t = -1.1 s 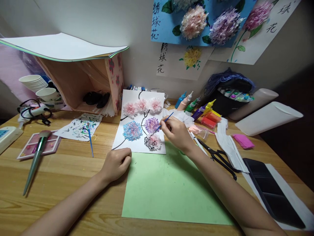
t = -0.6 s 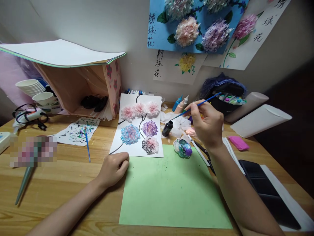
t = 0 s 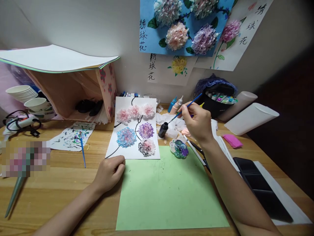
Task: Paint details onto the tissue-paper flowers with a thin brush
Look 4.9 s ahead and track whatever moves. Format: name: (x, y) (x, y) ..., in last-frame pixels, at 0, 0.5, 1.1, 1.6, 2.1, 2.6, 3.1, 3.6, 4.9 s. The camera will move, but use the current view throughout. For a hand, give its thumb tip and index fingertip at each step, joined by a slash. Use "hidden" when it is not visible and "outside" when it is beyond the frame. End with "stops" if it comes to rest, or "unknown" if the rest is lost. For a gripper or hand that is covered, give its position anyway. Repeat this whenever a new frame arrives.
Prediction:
thin blue paintbrush: (185, 109) (185, 108) (184, 110) (158, 130) (158, 130) stops
left hand: (121, 162)/(120, 170) (121, 162)/(121, 170) (121, 162)/(120, 171) (123, 163)/(132, 160) stops
right hand: (183, 106)/(179, 113) (181, 105)/(180, 111) (179, 108)/(174, 114) (156, 131)/(155, 134) (156, 132)/(155, 135) (156, 132)/(155, 136) stops

